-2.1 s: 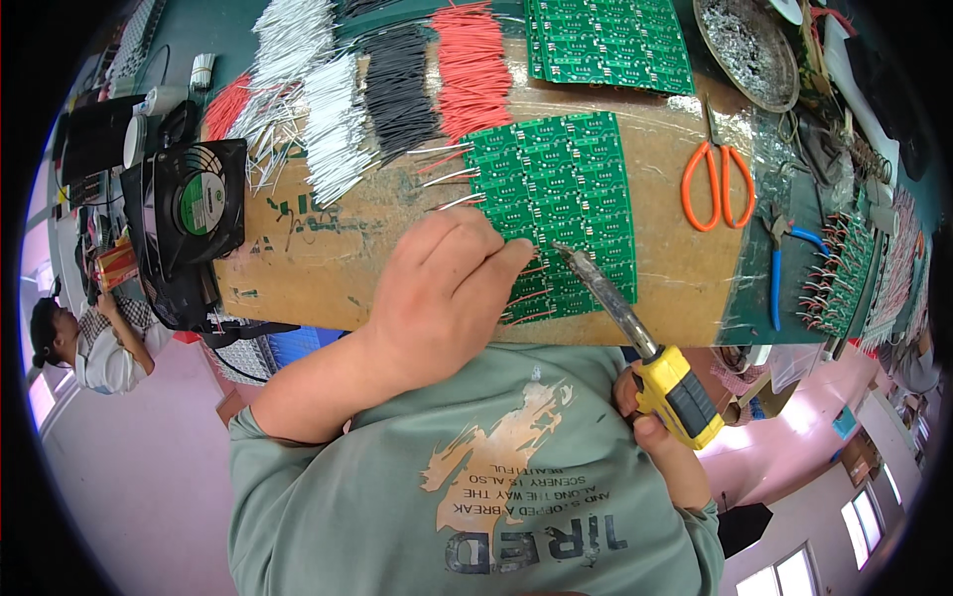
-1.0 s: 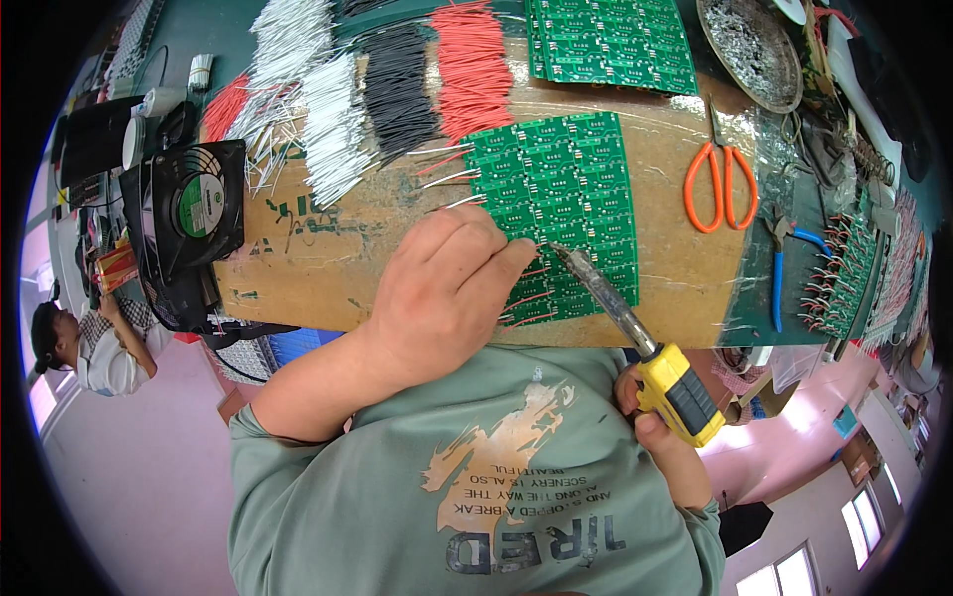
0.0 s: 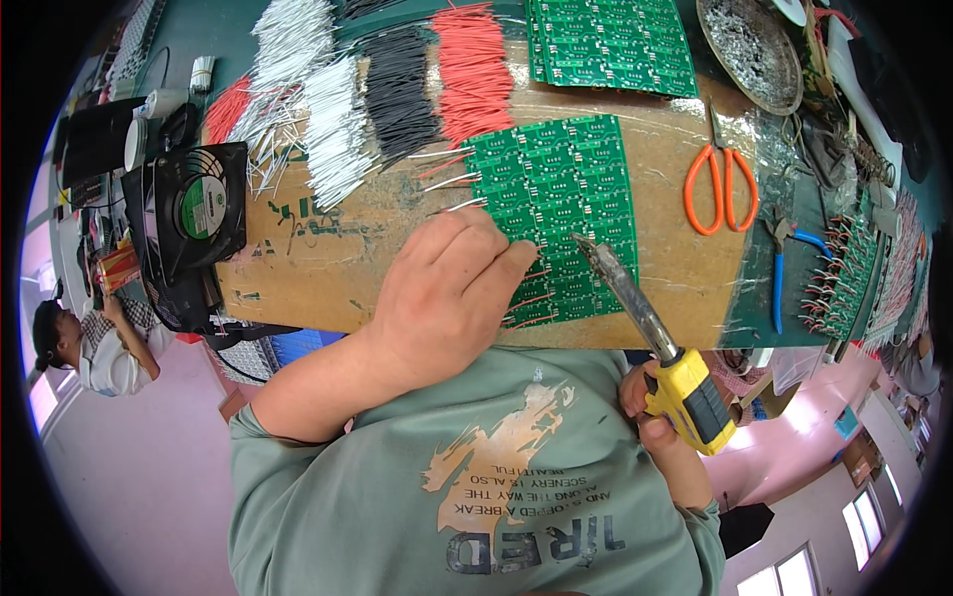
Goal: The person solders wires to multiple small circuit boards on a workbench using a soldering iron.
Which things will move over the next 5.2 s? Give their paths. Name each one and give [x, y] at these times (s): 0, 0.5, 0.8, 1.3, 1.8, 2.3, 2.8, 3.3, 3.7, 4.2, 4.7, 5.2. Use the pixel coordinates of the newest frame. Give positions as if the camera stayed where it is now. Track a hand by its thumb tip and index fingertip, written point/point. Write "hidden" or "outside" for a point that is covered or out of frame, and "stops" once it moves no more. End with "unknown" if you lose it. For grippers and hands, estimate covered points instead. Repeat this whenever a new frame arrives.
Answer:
yellow soldering gun: [682, 386] [680, 380] [673, 370] [668, 367] [664, 366] [673, 368] [686, 359] [679, 353] [675, 348] [676, 346] [691, 345] [694, 340]
left hand: [492, 279]/[523, 246] [501, 275]/[527, 250] [502, 247]/[525, 228] [497, 251]/[524, 224] [497, 249]/[523, 226] [499, 247]/[522, 226] [507, 236]/[527, 217] [500, 224]/[514, 207] [504, 219]/[515, 204] stops
right hand: [643, 429]/[638, 392] [636, 425]/[633, 395] [631, 417]/[629, 393] [621, 409]/[630, 392] [614, 408]/[626, 396] [634, 411]/[631, 390] [630, 427]/[627, 372] [626, 412]/[633, 392] [624, 405]/[634, 386] [624, 402]/[632, 390] [648, 400]/[643, 368] [652, 402]/[641, 363]

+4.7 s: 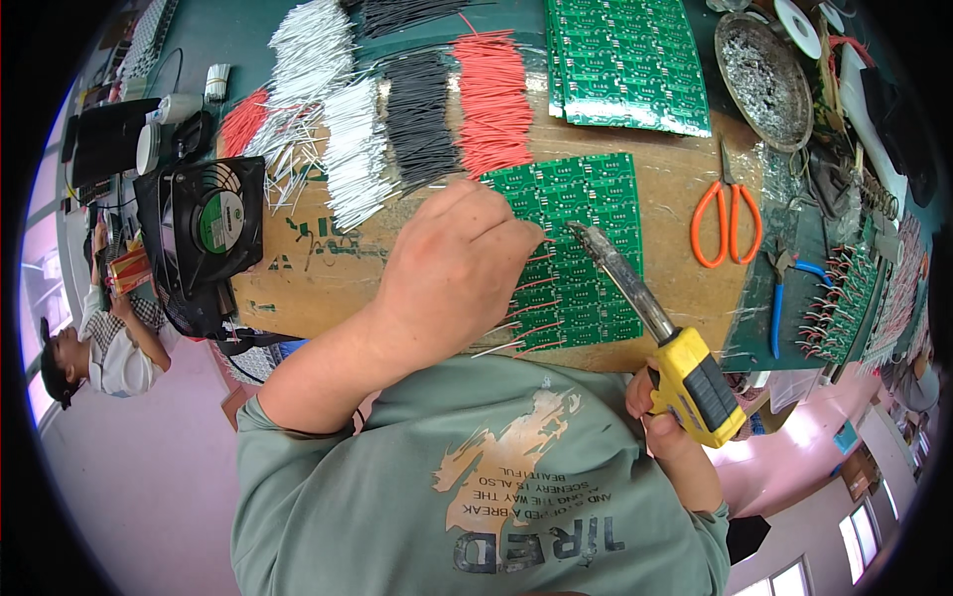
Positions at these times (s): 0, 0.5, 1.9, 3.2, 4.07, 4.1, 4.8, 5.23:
yellow soldering gun: [691, 368] [693, 364] [679, 346] [693, 345] [677, 330] stops
left hand: [520, 248]/[531, 234] [520, 246]/[530, 235] [513, 221]/[527, 206] [510, 222]/[522, 209] [522, 194]/[522, 183] stops
right hand: [647, 419]/[645, 388] [651, 421]/[642, 384] [632, 400]/[633, 395] [649, 416]/[642, 327] [623, 386]/[626, 381] [623, 386]/[625, 380] [623, 380]/[623, 376] [620, 391]/[626, 335]

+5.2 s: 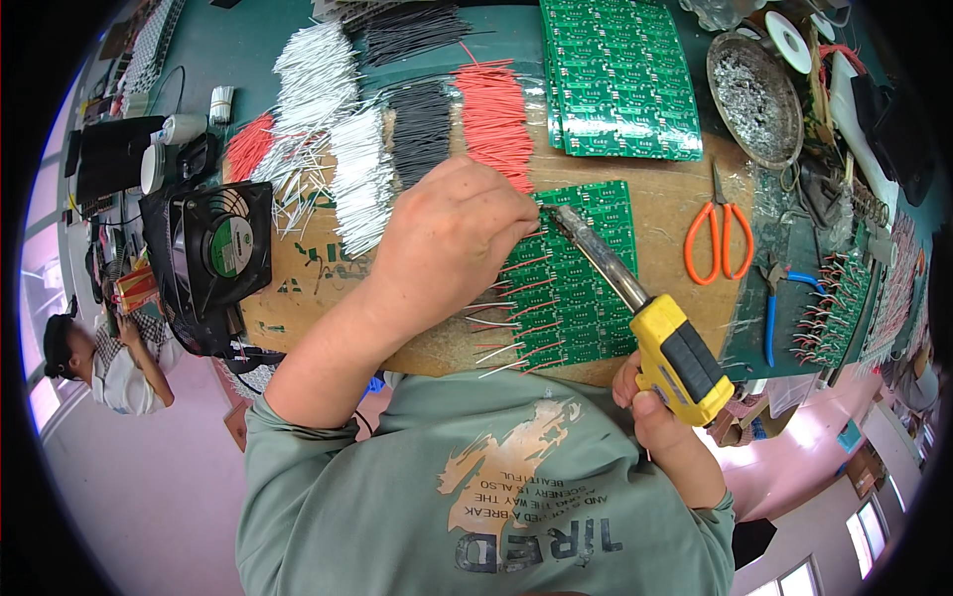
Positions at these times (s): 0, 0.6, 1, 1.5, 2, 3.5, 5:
yellow soldering gun: [670, 340] [689, 338] [702, 336] [699, 333] [700, 338] [692, 339] [667, 338]
left hand: [524, 224]/[527, 214] [523, 223]/[526, 214] [513, 215]/[519, 203] [404, 156]/[397, 146] [502, 137]/[500, 122] [412, 169]/[409, 161] [492, 233]/[522, 207]
right hand: [621, 404]/[625, 350] [648, 404]/[638, 324] [661, 399]/[648, 323] [660, 397]/[650, 321] [658, 400]/[649, 319] [652, 404]/[638, 320] [619, 393]/[621, 380]

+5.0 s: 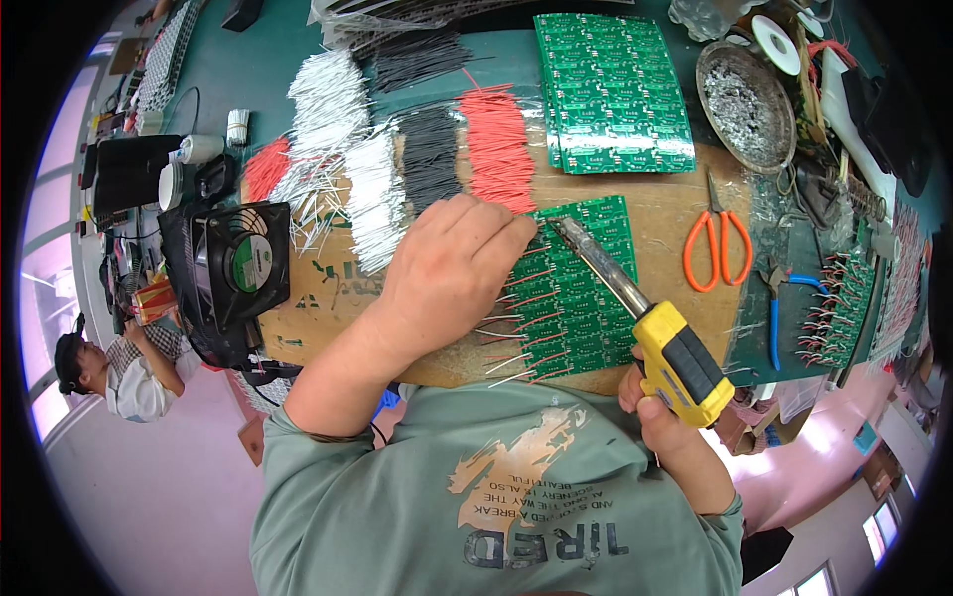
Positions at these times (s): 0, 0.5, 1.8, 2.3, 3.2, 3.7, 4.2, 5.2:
yellow soldering gun: [672, 346] [676, 342] [685, 366] [675, 367] [678, 365] [676, 365] [679, 363] [715, 347]
left hand: [500, 249]/[527, 224] [504, 247]/[527, 223] [506, 262]/[527, 241] [508, 273]/[533, 248] unknown
right hand: [626, 401]/[628, 389] [627, 404]/[631, 351] [643, 420]/[641, 409] [628, 417]/[633, 415] [632, 425]/[632, 364] [637, 414]/[636, 411] [634, 411]/[635, 405] [676, 427]/[667, 361]

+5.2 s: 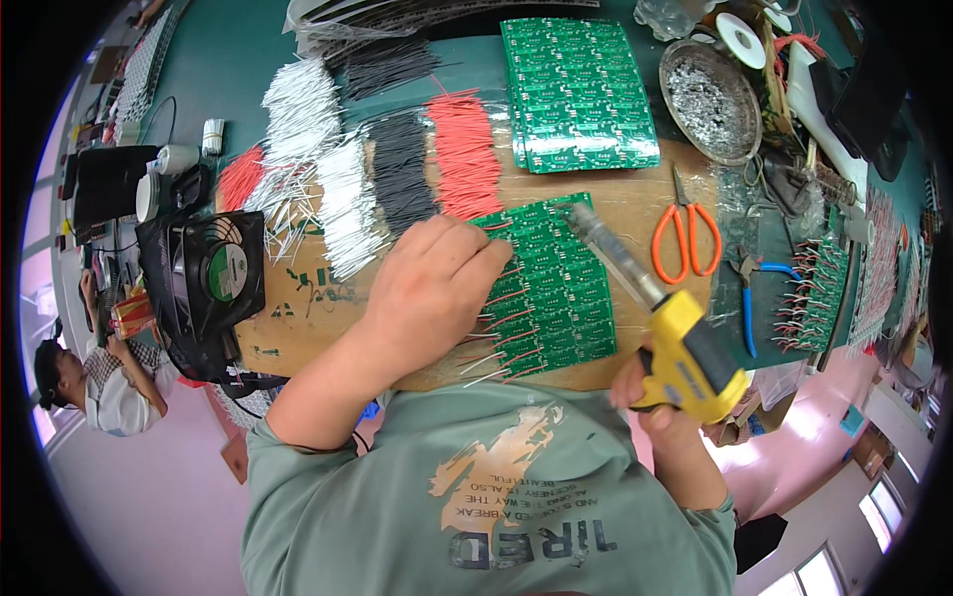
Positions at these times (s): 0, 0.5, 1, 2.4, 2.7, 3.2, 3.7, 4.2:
yellow soldering gun: [688, 337] [652, 358] [653, 358] [645, 388] [647, 388] [645, 386] [655, 386] [654, 396]
left hand: [481, 268]/[504, 247] [480, 273]/[503, 250] [481, 273]/[505, 248] [484, 299]/[511, 271] [485, 299]/[512, 271] [484, 295]/[511, 271] [485, 297]/[509, 272] [488, 289]/[509, 269]
right hand: [653, 417]/[641, 354] [613, 416]/[615, 384] [612, 412]/[614, 402] [595, 435]/[606, 430] [595, 434]/[603, 430] [595, 430]/[603, 427] [617, 430]/[613, 415] [613, 440]/[614, 428]

